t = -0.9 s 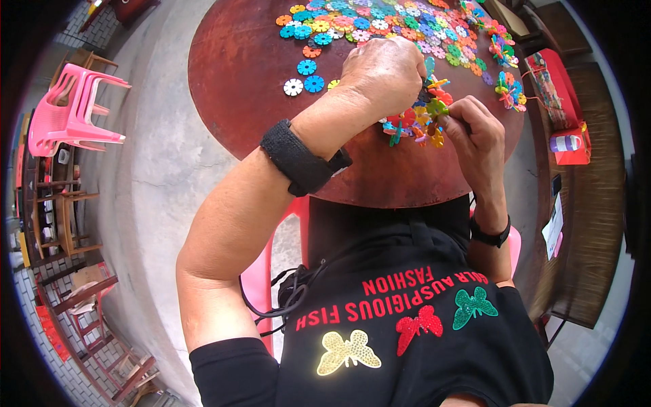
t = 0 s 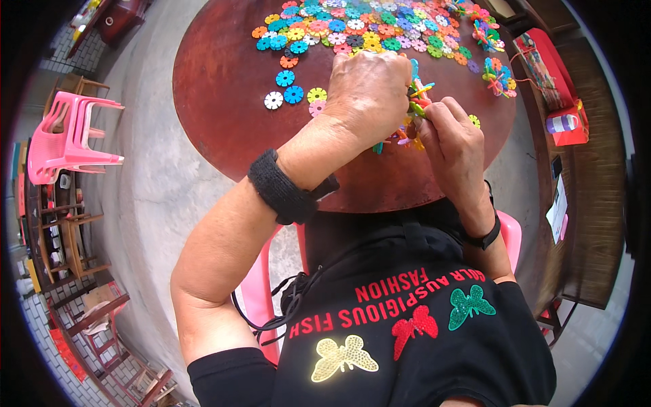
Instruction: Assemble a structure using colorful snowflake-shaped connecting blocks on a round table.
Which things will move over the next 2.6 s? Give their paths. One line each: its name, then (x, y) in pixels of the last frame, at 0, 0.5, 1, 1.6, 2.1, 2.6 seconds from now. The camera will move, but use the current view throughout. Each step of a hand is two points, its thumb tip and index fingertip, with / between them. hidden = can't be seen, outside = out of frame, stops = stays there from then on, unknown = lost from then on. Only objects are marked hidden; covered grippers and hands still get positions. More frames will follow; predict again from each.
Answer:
multicolored snowflake block structure: (405, 107) (381, 94) (376, 93) (383, 100) (387, 102) (392, 102)
left hand: (400, 83)/(394, 78) (366, 91)/(378, 65) (354, 95)/(375, 68) (373, 80)/(370, 70) (372, 69)/(368, 59) (377, 68)/(377, 59)
right hand: (420, 119)/(427, 117) (409, 96)/(416, 91) (375, 122)/(390, 120) (405, 115)/(408, 117) (404, 106)/(414, 111) (410, 104)/(422, 108)

